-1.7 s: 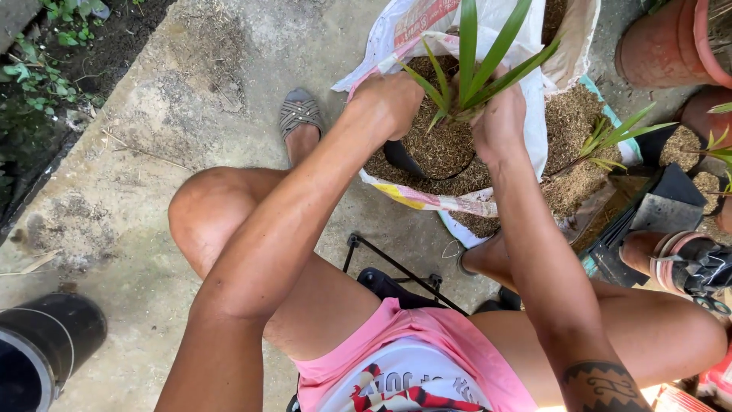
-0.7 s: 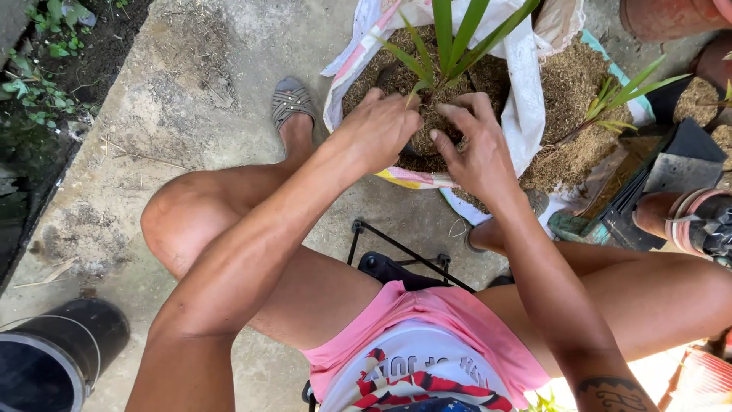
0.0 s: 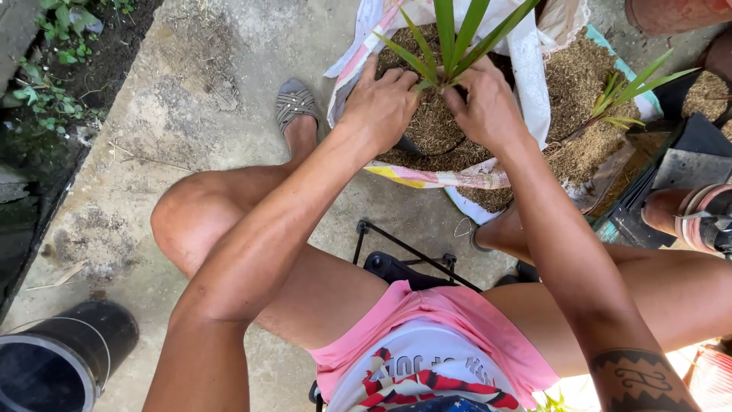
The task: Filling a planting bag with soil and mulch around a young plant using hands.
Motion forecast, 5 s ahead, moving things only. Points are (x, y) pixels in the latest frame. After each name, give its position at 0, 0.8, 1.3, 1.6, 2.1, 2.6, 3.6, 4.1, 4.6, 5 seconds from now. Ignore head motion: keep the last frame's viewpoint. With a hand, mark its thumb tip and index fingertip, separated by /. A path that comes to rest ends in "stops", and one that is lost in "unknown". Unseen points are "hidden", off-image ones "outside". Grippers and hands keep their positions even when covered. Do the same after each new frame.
black planting bag with soil and young plant: (432, 108) (434, 105) (505, 65) (463, 83) (442, 107) (443, 85) (426, 99) (421, 103) (477, 62) (419, 94)
left hand: (413, 100)/(420, 94) (395, 112)/(386, 131) (426, 48)/(417, 73) (406, 71)/(396, 100) (417, 129)/(400, 147) (408, 105)/(408, 126) (390, 123)/(368, 140) (404, 143)/(405, 160) (409, 60)/(409, 94) (377, 103)/(373, 119)
right hand: (445, 89)/(434, 74) (480, 82)/(477, 92) (595, 24)/(619, 79) (535, 65)/(531, 101) (490, 67)/(485, 73) (504, 61)/(497, 84) (498, 73)/(486, 78) (470, 56)/(461, 69) (538, 32)/(551, 40) (449, 92)/(463, 89)

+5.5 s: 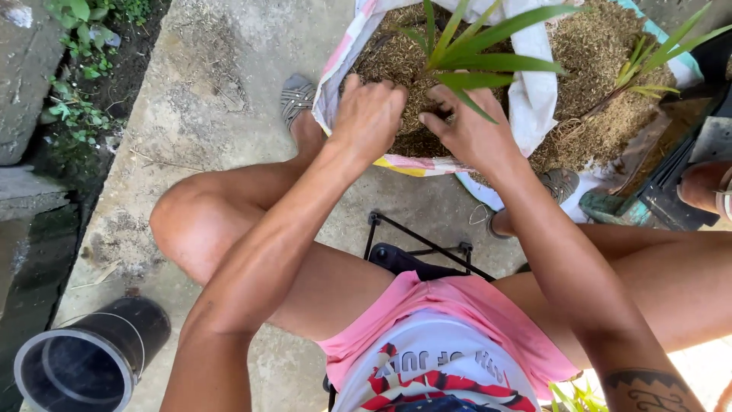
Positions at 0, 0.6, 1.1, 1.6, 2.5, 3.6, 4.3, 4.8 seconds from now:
left hand: (376, 111)/(393, 120) (406, 113)/(399, 109) (400, 104)/(401, 82) (381, 101)/(413, 60) (400, 90)/(415, 69) (386, 136)/(390, 139) (397, 137)/(400, 138) (424, 156)/(398, 78)
right hand: (419, 121)/(431, 93) (421, 113)/(428, 108) (440, 81)/(438, 83) (432, 74)/(434, 60) (433, 95)/(433, 98) (408, 152)/(408, 141) (438, 144)/(436, 127) (469, 108)/(476, 87)

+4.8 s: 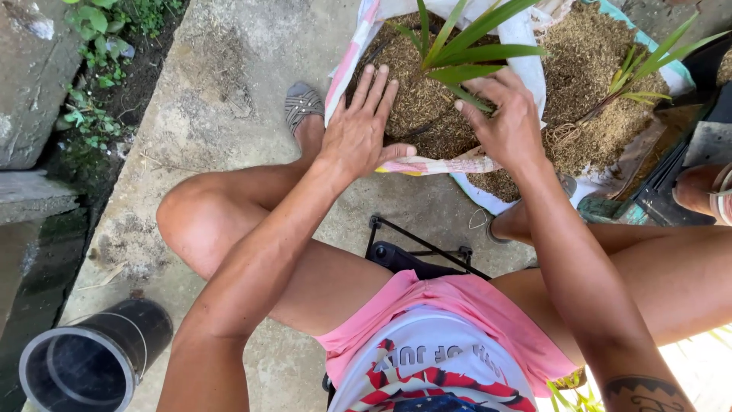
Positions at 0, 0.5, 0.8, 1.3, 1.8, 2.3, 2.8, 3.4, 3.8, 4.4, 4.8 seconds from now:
black planting bag with soil and young plant: (416, 82) (416, 82) (416, 82) (410, 79) (401, 97) (405, 93) (409, 92) stops
left hand: (419, 152)/(393, 79) (421, 153)/(396, 81) (371, 98)/(356, 94) (377, 110)/(378, 130) (365, 109)/(355, 131) (360, 112)/(365, 134) (366, 105)/(368, 125) (387, 91)/(378, 99) (416, 93)/(420, 84) (405, 94)/(413, 88) (408, 99)/(414, 95)
right hand: (461, 105)/(467, 85) (593, 58)/(600, 32) (482, 80)/(481, 99) (471, 66)/(461, 85) (457, 88)/(453, 93) (464, 80)/(464, 100) (468, 75)/(464, 98) (456, 71)/(447, 65) (442, 84)/(430, 86) (421, 94)/(414, 88) (415, 97)/(401, 100)

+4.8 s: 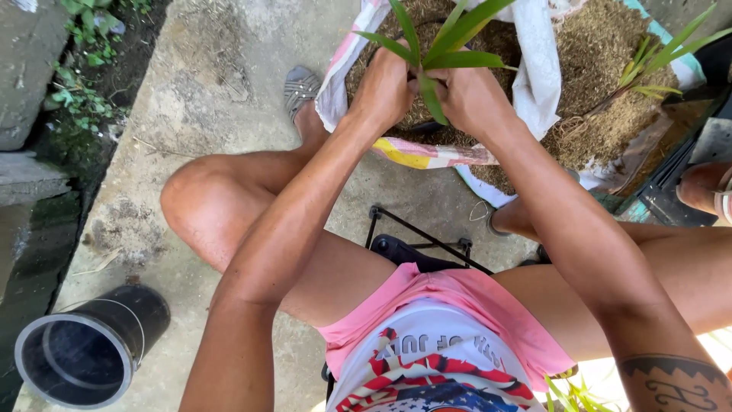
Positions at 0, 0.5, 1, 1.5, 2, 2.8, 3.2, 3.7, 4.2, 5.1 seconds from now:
left hand: (418, 84)/(425, 80) (398, 80)/(424, 44) (394, 109)/(415, 79) (396, 90)/(420, 60) (405, 78)/(421, 44) (403, 122)/(416, 91) (405, 135)/(424, 112) (375, 136)/(392, 150) (383, 93)/(374, 102) (366, 60)/(363, 59)
right hand: (427, 82)/(411, 84) (414, 106)/(426, 59) (413, 120)/(424, 66) (422, 112)/(436, 64) (408, 109)/(421, 45) (418, 154)/(427, 90) (426, 151)/(431, 105) (432, 143)/(431, 109) (419, 117)/(398, 98) (383, 85)/(371, 63)

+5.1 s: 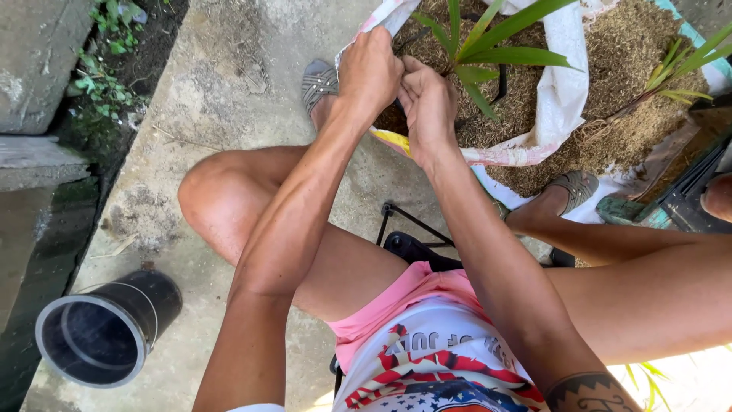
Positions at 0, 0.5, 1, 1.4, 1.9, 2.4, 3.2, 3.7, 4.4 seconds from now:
left hand: (388, 59)/(384, 58) (385, 43)/(390, 59) (393, 60)/(381, 61) (404, 84)/(389, 92) (399, 76)/(386, 86) (412, 95)/(391, 102) (423, 115)/(426, 128) (442, 128)/(445, 133) (475, 114)/(509, 83)
right hand: (405, 84)/(394, 62) (406, 74)/(407, 48) (426, 74)/(412, 64) (427, 71)/(401, 76) (424, 58)/(413, 50) (443, 103)/(425, 93) (438, 130)/(439, 132) (468, 127)/(468, 127) (507, 88)/(496, 101)

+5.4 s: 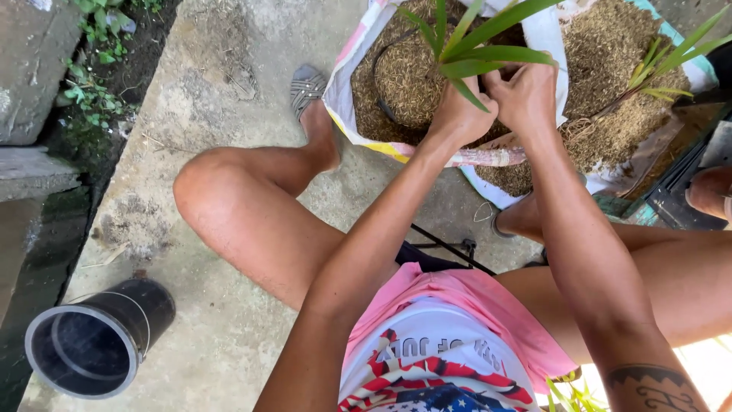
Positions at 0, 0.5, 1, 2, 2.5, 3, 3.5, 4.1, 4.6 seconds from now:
left hand: (488, 105)/(501, 53) (455, 145)/(474, 98) (411, 55)/(398, 28) (417, 37)/(423, 36) (396, 108)/(416, 67) (407, 116)/(422, 84) (403, 112)/(415, 78) (409, 114)/(415, 76) (416, 140)/(424, 103)
right hand: (490, 63)/(481, 62) (476, 51)/(472, 65) (444, 27)/(455, 15) (429, 19)/(448, 27) (422, 112)/(428, 76) (427, 127)/(425, 86) (424, 125)/(430, 77) (433, 119)/(447, 81) (425, 139)/(432, 96)

